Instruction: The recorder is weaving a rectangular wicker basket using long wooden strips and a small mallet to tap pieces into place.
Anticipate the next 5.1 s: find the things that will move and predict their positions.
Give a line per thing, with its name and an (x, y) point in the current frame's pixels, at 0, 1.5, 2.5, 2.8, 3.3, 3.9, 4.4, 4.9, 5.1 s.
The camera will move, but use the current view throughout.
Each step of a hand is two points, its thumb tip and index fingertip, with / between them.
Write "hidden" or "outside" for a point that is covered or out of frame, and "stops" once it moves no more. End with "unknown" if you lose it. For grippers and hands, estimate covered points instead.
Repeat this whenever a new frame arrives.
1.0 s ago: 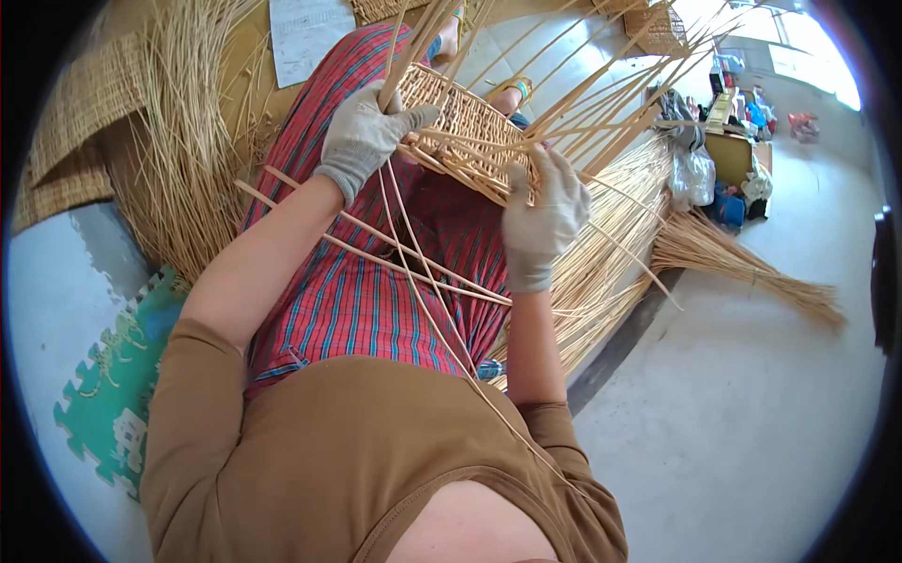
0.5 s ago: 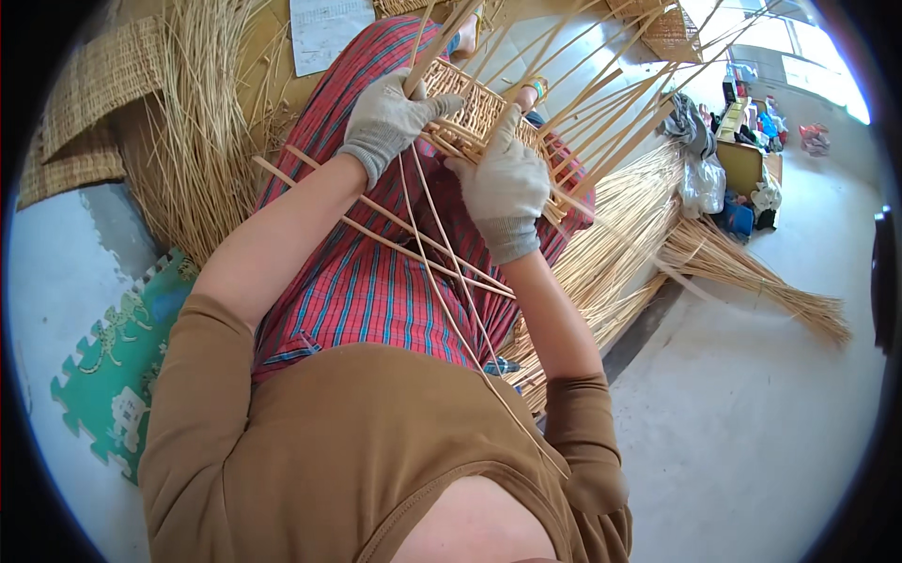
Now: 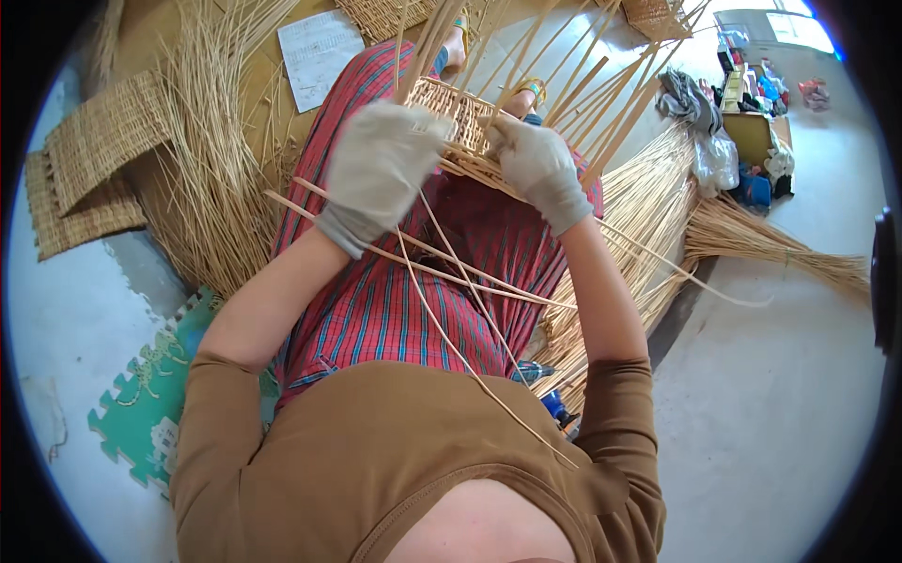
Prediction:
rectangular wicker basket: (462, 127) (485, 142) (469, 133) (487, 137) stops
long wicker strip: (472, 272) (472, 272) (472, 272) (472, 272) (472, 272) (476, 269) (573, 269) (597, 272) (584, 262)
thin wicker weaving strand: hidden (551, 139) (602, 247) (651, 261) stops
left hand: (435, 159)/(441, 116) (456, 158)/(467, 142) (453, 166)/(469, 148) (457, 135)/(454, 100) (346, 44)/(404, 93) (459, 221)/(460, 195) (486, 231)/(503, 216) (454, 197)/(470, 189) (445, 208)/(460, 200)
right hand: (488, 133)/(491, 129) (563, 92)/(583, 62) (497, 181)/(520, 138) (491, 185)/(529, 141) (477, 194)/(521, 148) (484, 296)/(489, 292) (579, 268)/(559, 255) (581, 263)/(570, 253) (572, 260)/(561, 250)

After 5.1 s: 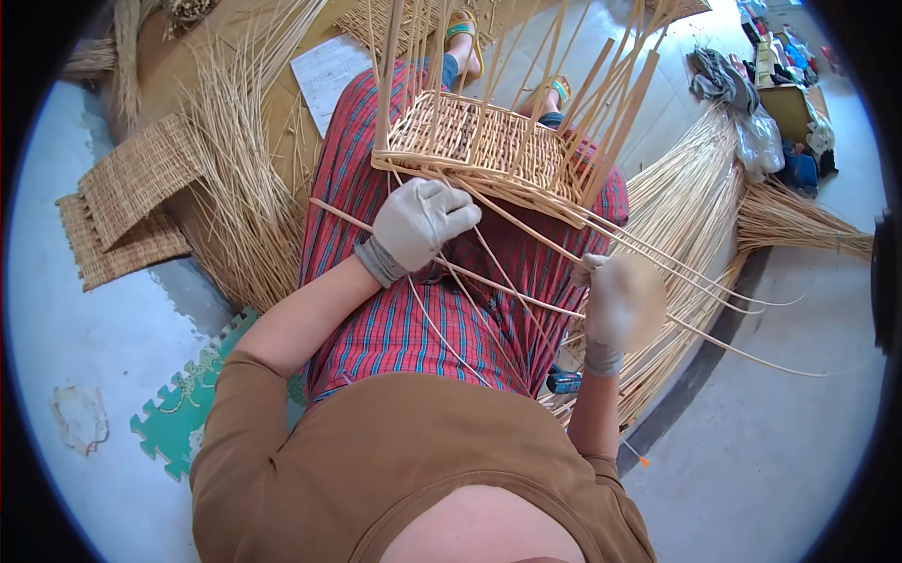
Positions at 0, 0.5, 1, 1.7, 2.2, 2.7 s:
long wicker strip: (599, 274) (606, 302) (590, 145) (599, 117) (630, 117) (687, 222)
left hand: (455, 226)/(469, 216) (472, 233)/(484, 220) (500, 182)/(512, 175) (523, 189)/(541, 164) (517, 195)/(542, 180) (526, 188)/(545, 176)
right hand: (593, 270)/(583, 259) (548, 252)/(543, 238) (592, 118)/(624, 71) (582, 157)/(581, 130) (538, 147)/(578, 153) (593, 212)/(596, 210)

